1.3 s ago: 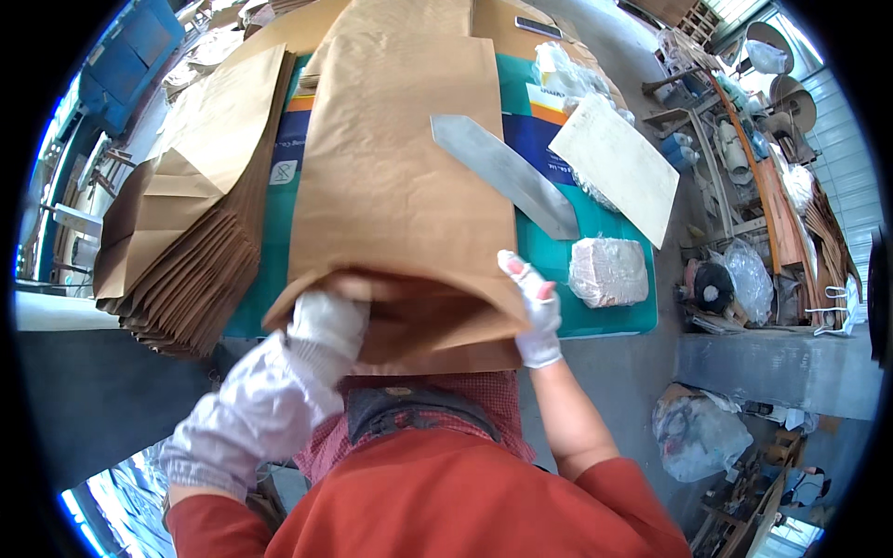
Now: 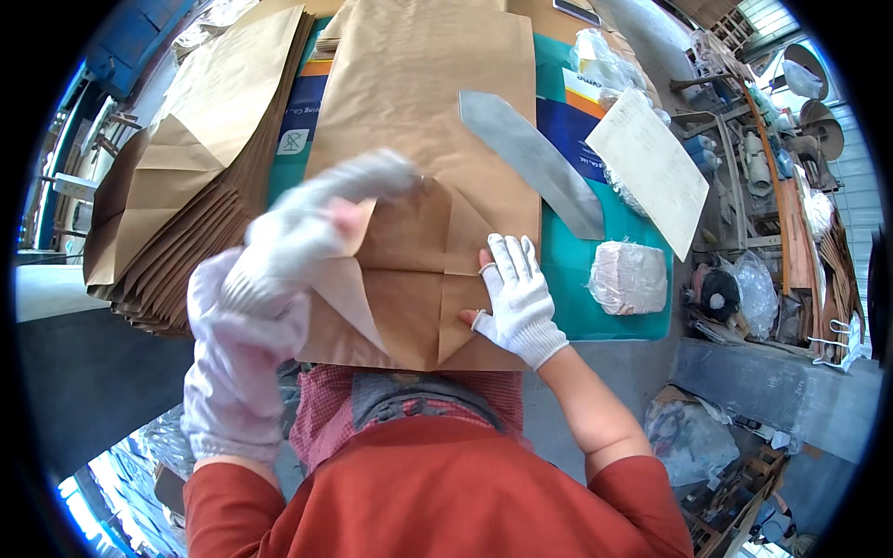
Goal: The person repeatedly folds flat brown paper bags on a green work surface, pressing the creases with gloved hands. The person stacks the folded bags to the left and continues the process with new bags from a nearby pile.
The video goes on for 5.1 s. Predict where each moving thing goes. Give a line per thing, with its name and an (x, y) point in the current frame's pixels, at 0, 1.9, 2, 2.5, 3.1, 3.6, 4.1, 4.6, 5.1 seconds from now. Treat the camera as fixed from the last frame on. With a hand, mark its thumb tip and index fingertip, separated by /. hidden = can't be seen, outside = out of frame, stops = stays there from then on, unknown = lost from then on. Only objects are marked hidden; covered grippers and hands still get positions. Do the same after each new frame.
flat metal template plate: (536, 159) (400, 268) (402, 268) (399, 269) (409, 267) (413, 242) (408, 253) (403, 264) (513, 156)
brown paper bag: (426, 174) (412, 160) (414, 160) (415, 158) (424, 156) (421, 145) (423, 142) (423, 148) (407, 141)
left hand: (373, 226)/(394, 178) (347, 323)/(339, 279) (353, 323)/(349, 284) (341, 324)/(340, 283) (345, 323)/(356, 284) (364, 285)/(343, 249) (376, 289)/(385, 247) (337, 273)/(318, 240) (307, 250)/(304, 241)
right hand: (470, 307)/(486, 251) (461, 239)/(469, 238) (459, 238)/(467, 236) (427, 283)/(426, 251) (458, 274)/(448, 261) (468, 288)/(492, 256) (470, 276)/(467, 253) (474, 274)/(494, 233) (514, 261)/(522, 233)

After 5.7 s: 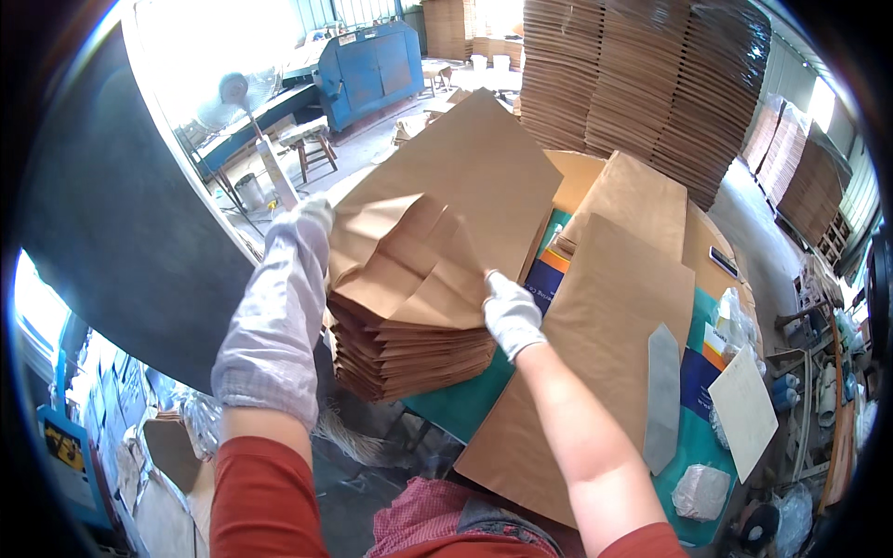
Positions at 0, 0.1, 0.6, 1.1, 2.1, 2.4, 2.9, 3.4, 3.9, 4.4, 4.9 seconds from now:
brown paper bag: (453, 209) (448, 233) (468, 237) stops
brown paper bag: (600, 349) (600, 349) (600, 349) (606, 382) (605, 382) (608, 382) (611, 356) (609, 354) (609, 356) (625, 355) (631, 365)
left hand: (332, 209)/(327, 206) (329, 257)/(325, 252) (341, 295)/(348, 260) (512, 413)/(529, 389) (511, 409)/(528, 390) (476, 408)/(500, 403) (504, 387)/(493, 389) (504, 390)/(493, 383) (518, 425)/(537, 377) (582, 403)/(588, 374) (587, 395)/(582, 383)
right hand: (493, 297)/(489, 277) (479, 323)/(475, 320) (586, 468)/(614, 443) (648, 468)/(646, 472) (638, 480)/(648, 461) (629, 483)/(632, 483) (639, 465)/(649, 469) (600, 455)/(627, 424) (611, 458)/(640, 426) (624, 482)/(651, 457) (587, 473)/(596, 462)

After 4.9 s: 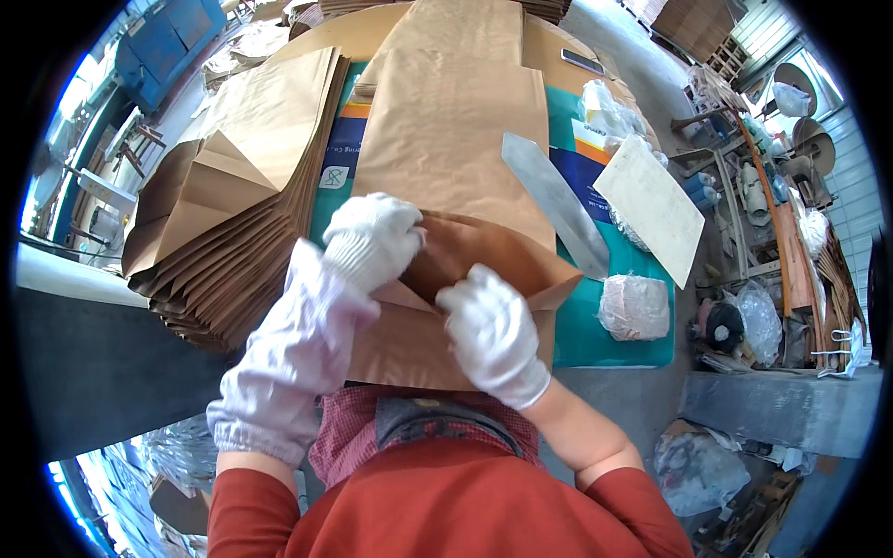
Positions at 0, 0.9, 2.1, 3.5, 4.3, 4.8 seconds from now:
flat metal template plate: (558, 202) (558, 202) (558, 202) (438, 299) (438, 304) (431, 296)
brown paper bag: (453, 181) (442, 202) (449, 211) (454, 204) (446, 205) (439, 199)
left hand: (417, 236)/(408, 225) (491, 343)/(502, 314) (381, 313)/(374, 263) (381, 346)/(382, 308) (363, 348)/(374, 313) (374, 339)/(386, 316)
right hand: (454, 328)/(450, 313) (521, 310)/(523, 273) (461, 292)/(479, 246) (490, 276)/(497, 274) (440, 336)/(444, 287) (505, 340)/(482, 328)

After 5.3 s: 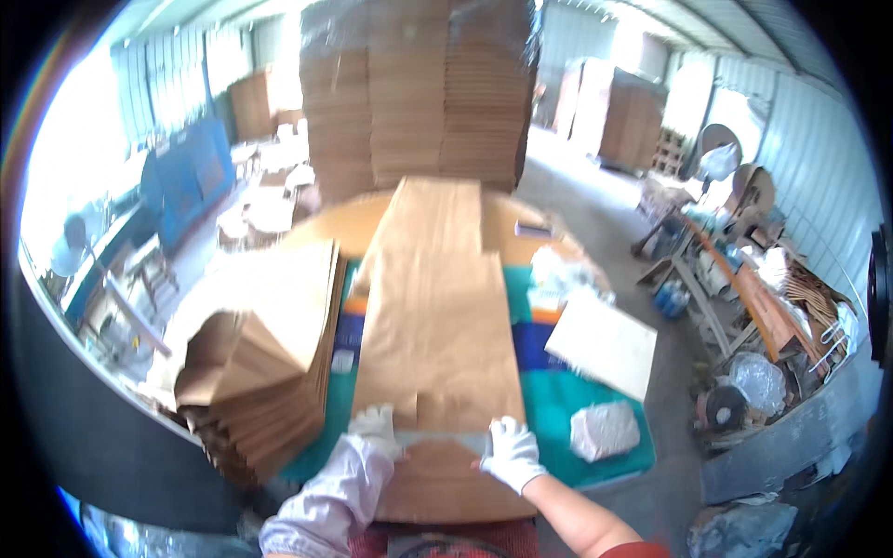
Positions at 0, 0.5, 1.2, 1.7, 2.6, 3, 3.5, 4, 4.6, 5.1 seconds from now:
flat metal template plate: (441, 438) (444, 419) (448, 394) (500, 368) stops
brown paper bag: (437, 349) (431, 352) (441, 352) (403, 369) (262, 316) stops
brown paper bag: hidden hidden hidden (443, 302) (443, 302) (444, 391) (450, 393) (443, 359) (435, 368) (439, 361)
left hand: (406, 457)/(387, 406) (411, 477)/(418, 442) (365, 449)/(352, 435) (294, 360)/(309, 354) (145, 389)/(135, 367) (375, 451)/(376, 427) (359, 453)/(368, 431) (361, 435)/(352, 444) (364, 432)/(358, 437) (419, 451)/(433, 416)
right hand: (475, 464)/(496, 424) (459, 471)/(458, 442) (492, 401)/(507, 391) (490, 426)/(489, 415) (436, 461)/(446, 428) (536, 438)/(539, 440) (535, 442)/(538, 421) (528, 435)/(542, 441) (509, 437)/(508, 409) (447, 444)/(448, 410)

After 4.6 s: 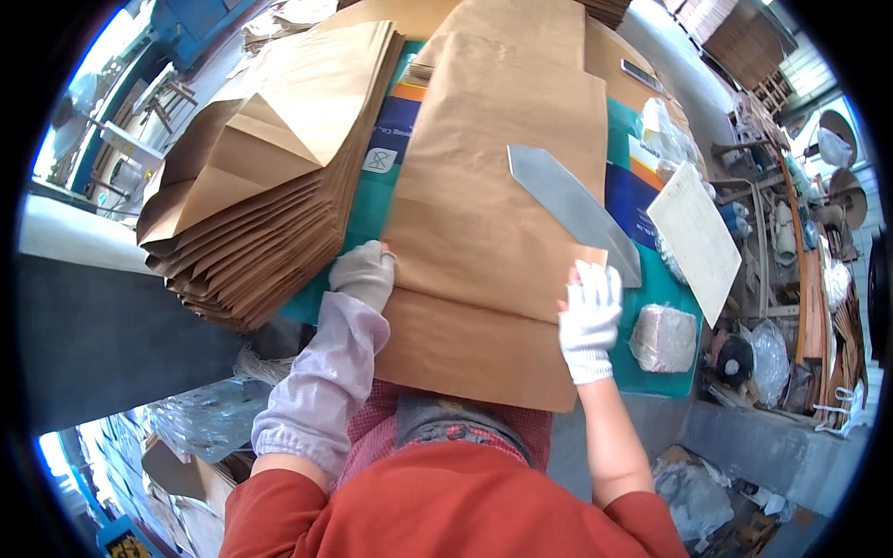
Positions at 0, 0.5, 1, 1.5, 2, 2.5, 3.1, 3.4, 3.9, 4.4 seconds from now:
brown paper bag: (502, 188) (513, 181) (520, 184) (534, 190) (533, 211) (526, 228) (516, 220) (509, 218) stops
left hand: (388, 250)/(380, 255) (452, 289)/(482, 250) (431, 283)/(430, 219) (462, 291)/(483, 234) (462, 201)/(476, 169) (478, 372)/(504, 338) (498, 274)/(509, 233) (508, 271)/(509, 238) (422, 308)/(424, 262) (434, 319)/(430, 259)
right hand: (562, 302)/(574, 269) (488, 287)/(502, 245) (557, 301)/(580, 265) (528, 343)/(558, 291) (482, 388)/(482, 365) (621, 333)/(579, 299) (532, 329)/(553, 291) (531, 324)/(550, 288) (508, 300)/(534, 259) (535, 277)/(550, 253)

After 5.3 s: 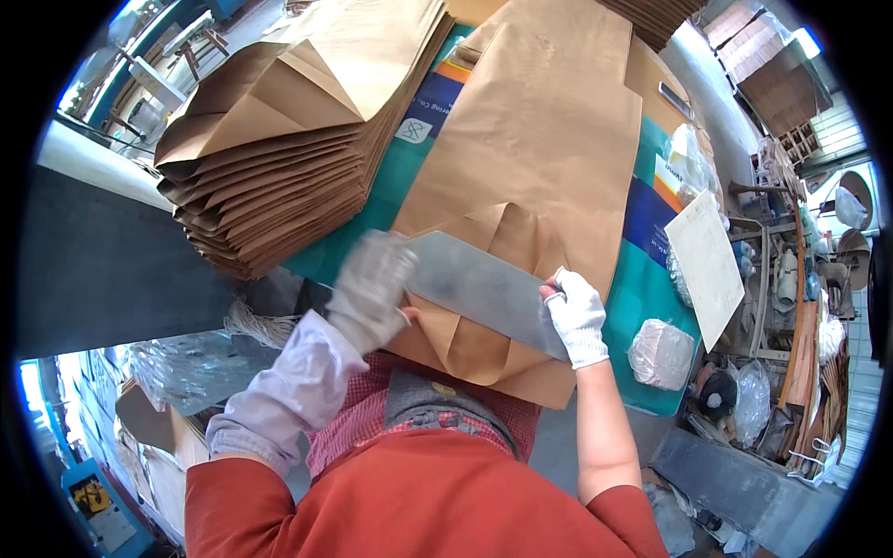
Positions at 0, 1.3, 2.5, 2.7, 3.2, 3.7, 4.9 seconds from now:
flat metal template plate: (481, 290) (500, 296) (510, 267) (504, 272) (487, 287) (615, 234) (615, 234)
brown paper bag: (527, 195) (545, 209) (539, 185) (540, 185) (538, 189) (522, 194) (331, 70)
left hand: (405, 305)/(409, 261) (402, 317)/(426, 285) (456, 262)/(452, 226) (447, 301)/(474, 261) (409, 266)/(399, 217) (401, 209)/(407, 204) (304, 215)/(303, 167)
right hand: (542, 288)/(552, 284) (483, 317)/(505, 274) (537, 289)/(565, 274) (520, 323)/(534, 292) (536, 317)/(569, 289) (568, 324)/(577, 316) (557, 320)/(583, 291)

